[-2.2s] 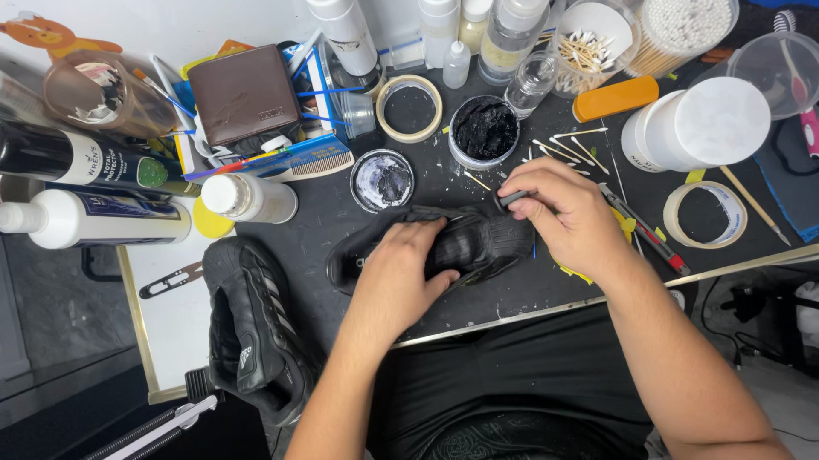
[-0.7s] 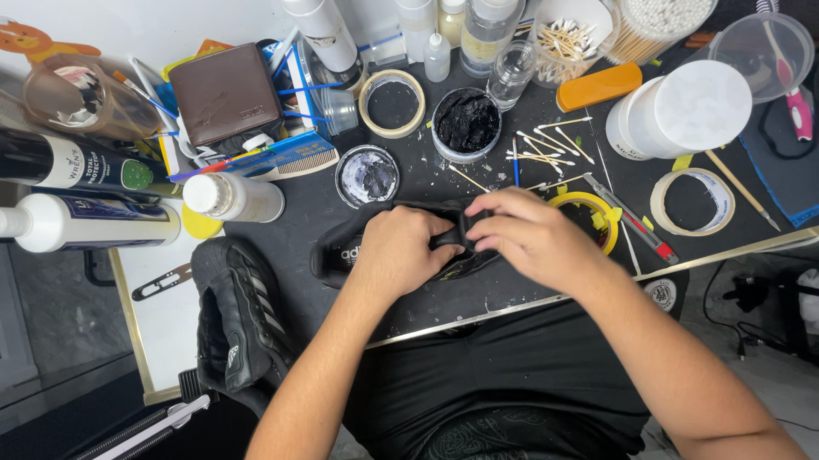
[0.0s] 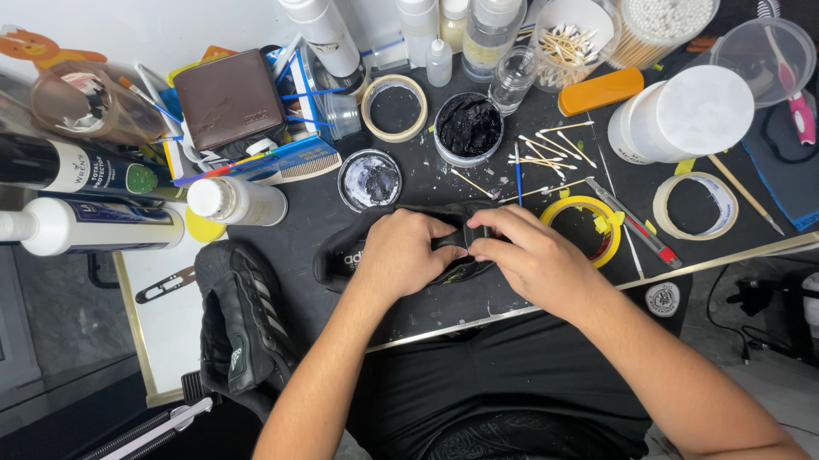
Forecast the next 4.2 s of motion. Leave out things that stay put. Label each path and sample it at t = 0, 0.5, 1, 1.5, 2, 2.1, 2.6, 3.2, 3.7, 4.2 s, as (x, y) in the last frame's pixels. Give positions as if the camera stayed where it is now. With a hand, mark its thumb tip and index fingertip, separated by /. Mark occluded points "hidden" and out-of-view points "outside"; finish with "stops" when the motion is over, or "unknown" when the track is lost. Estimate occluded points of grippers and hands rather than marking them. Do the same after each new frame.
black sneaker with yellow-taped stripes: (420, 249) (417, 250) (423, 256) (412, 247) (408, 250) (406, 251) (403, 262) (421, 283) (397, 279) (389, 280)
small black sponge applicator: (475, 238) (477, 247) (504, 198) (484, 212) (484, 196) (487, 193) (485, 175) (490, 190) (485, 121) (467, 137)
left hand: (460, 256)/(456, 239) (462, 257)/(453, 236) (452, 279)/(438, 230) (380, 247)/(353, 239) (373, 242)/(386, 234) (370, 248)/(386, 236) (397, 330)/(391, 298) (388, 351)/(371, 268) (374, 353)/(351, 293) (379, 340)/(351, 274)
right hand: (490, 259)/(477, 252) (492, 272)/(482, 266) (505, 212)/(502, 197) (482, 217)/(482, 206) (496, 202)/(494, 188) (500, 197)/(498, 186) (502, 184)/(502, 169) (510, 198)/(513, 180) (478, 138)/(489, 99) (462, 156)/(472, 119)

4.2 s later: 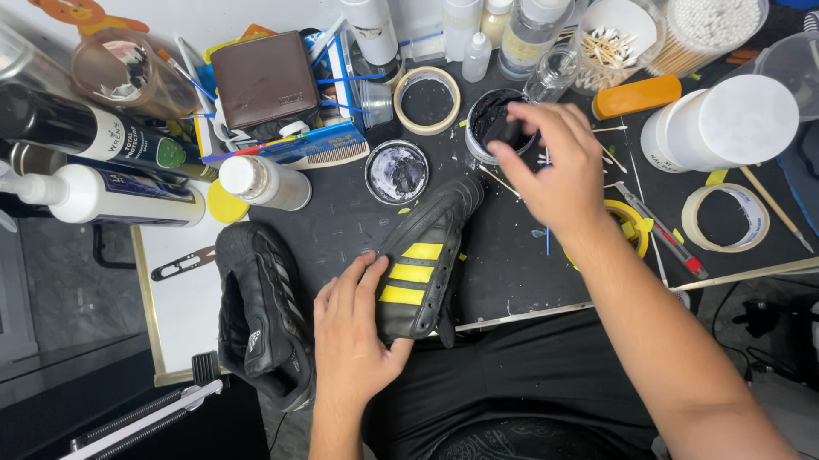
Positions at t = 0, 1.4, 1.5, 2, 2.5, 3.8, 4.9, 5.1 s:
black sneaker with yellow-taped stripes: (417, 268) (412, 264) (410, 263) (409, 259) (408, 258) (404, 250) (408, 257) (409, 258)
small black sponge applicator: (507, 130) (507, 128) (510, 124) (467, 213) (456, 220) (456, 184) (440, 247) (418, 302)
left hand: (402, 329)/(380, 259) (390, 328)/(379, 245) (388, 327)/(379, 244) (385, 323)/(378, 240) (386, 324)/(378, 239) (382, 318)/(377, 236) (392, 317)/(378, 237) (395, 316)/(380, 238)
right hand: (499, 149)/(515, 112) (500, 143)/(511, 114) (504, 137)/(519, 109) (465, 230)/(474, 191) (448, 234)/(460, 204) (450, 198)/(466, 168) (434, 261)/(444, 230) (417, 321)/(421, 287)

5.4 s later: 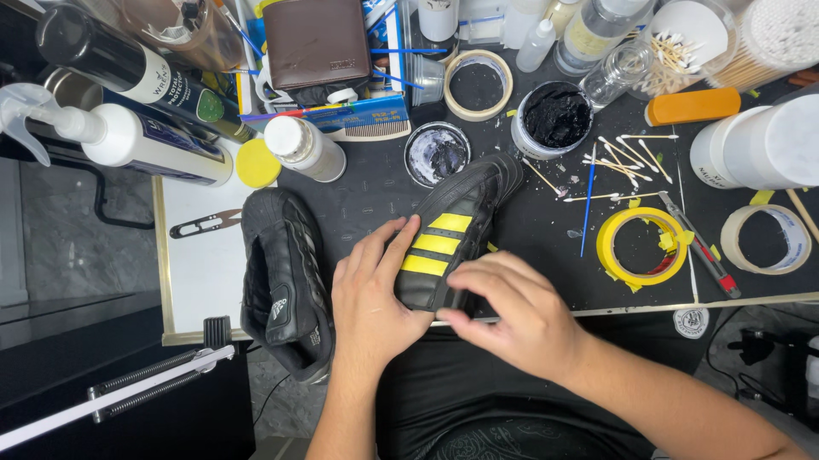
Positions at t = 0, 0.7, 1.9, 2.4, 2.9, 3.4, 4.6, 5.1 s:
black sneaker with yellow-taped stripes: (442, 241) (442, 244) (436, 236) (436, 237) (449, 257) (450, 257) (456, 258) (456, 261)
small black sponge applicator: (448, 298) (452, 300) (515, 191) (528, 178) (520, 169) (526, 168) (502, 223) (546, 175)
left hand: (441, 293)/(414, 218) (450, 292)/(411, 219) (424, 283)/(407, 207) (426, 285)/(407, 211) (448, 292)/(419, 225) (448, 292)/(421, 226) (457, 293)/(422, 227) (456, 295)/(425, 231)
right hand: (445, 316)/(458, 281) (446, 323)/(457, 276) (510, 204)/(521, 177) (521, 182)/(532, 159) (510, 175)/(515, 145) (515, 178)/(520, 147) (511, 215)/(499, 202) (503, 239)/(479, 227)

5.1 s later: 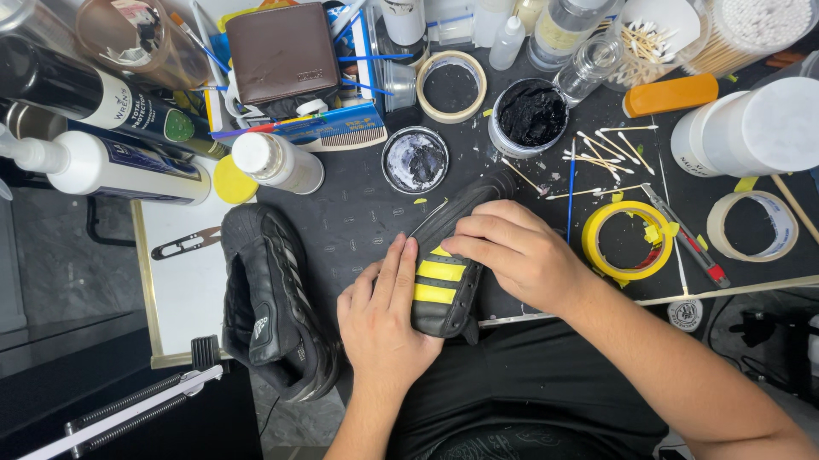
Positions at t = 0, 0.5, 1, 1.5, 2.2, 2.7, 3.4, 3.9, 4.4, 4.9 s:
black sneaker with yellow-taped stripes: (440, 267) (444, 268) (449, 265) (445, 263) (453, 262) stops
small black sponge applicator: (523, 176) (564, 124) (537, 124) (489, 227) (504, 203) (499, 211) (467, 242) (473, 234) (490, 219) (497, 197)
right hand: (484, 243)/(458, 233) (552, 127)/(557, 107) (546, 124)/(539, 101) (481, 237)/(484, 213) (493, 218)/(502, 201) (505, 224)/(500, 216) (471, 242)/(478, 227) (484, 231)/(495, 217) (484, 216)/(497, 206) (504, 212)/(500, 205)

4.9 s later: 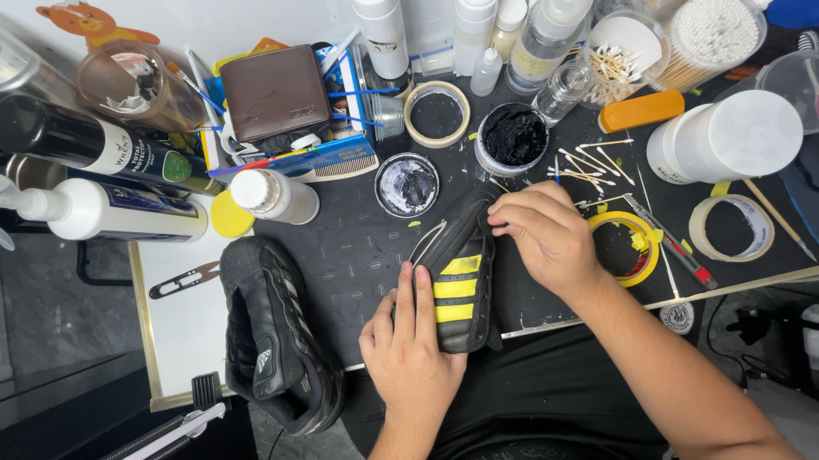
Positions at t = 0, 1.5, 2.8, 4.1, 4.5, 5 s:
black sneaker with yellow-taped stripes: (453, 282) (432, 282) (428, 288) (433, 279) stops
small black sponge applicator: (488, 220) (524, 240) (517, 239) stops
thin blue paintbrush: (557, 169) (557, 169) (597, 153) (575, 237) (572, 243) (572, 247)
left hand: (457, 319)/(416, 270) (456, 295)/(418, 251) (332, 276)/(325, 281) (479, 295)/(416, 230) stops
right hand: (496, 233)/(491, 226) (526, 244)/(528, 218) (563, 153)/(565, 144) (532, 253)/(535, 239) (530, 257)/(532, 243) (526, 259)/(532, 247)

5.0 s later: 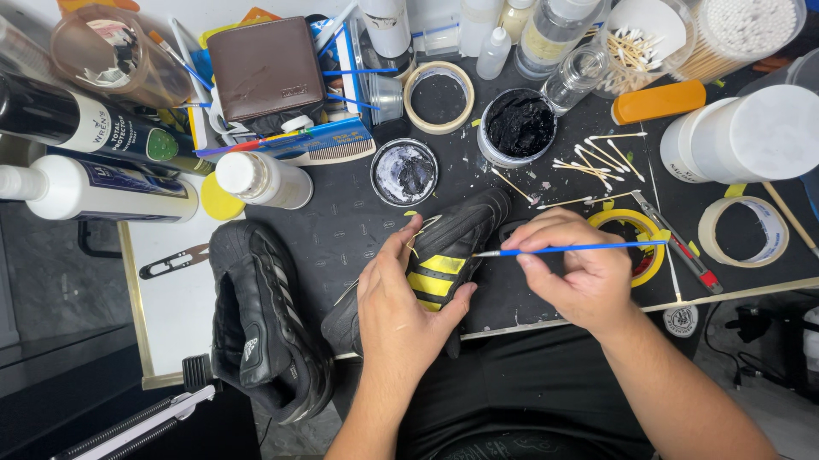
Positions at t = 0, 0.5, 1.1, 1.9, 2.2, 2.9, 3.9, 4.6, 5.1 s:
thin blue paintbrush: (571, 248) (568, 244) (559, 231) (611, 215) (610, 226) (546, 251) (580, 140) (542, 241) (539, 249)
left hand: (470, 290)/(404, 227) (470, 290)/(404, 229) (470, 289)/(405, 232) (464, 288)/(384, 228) (357, 296)/(366, 320) (440, 325)/(387, 275) (449, 313)/(390, 258) stops
right hand: (521, 255)/(528, 243) (515, 250)/(522, 240) (513, 244)/(520, 234) (572, 221)/(579, 210) (573, 237)/(581, 222) (508, 272)/(511, 253) (553, 143)/(551, 134) (510, 258)/(511, 246) (507, 261)/(505, 252)

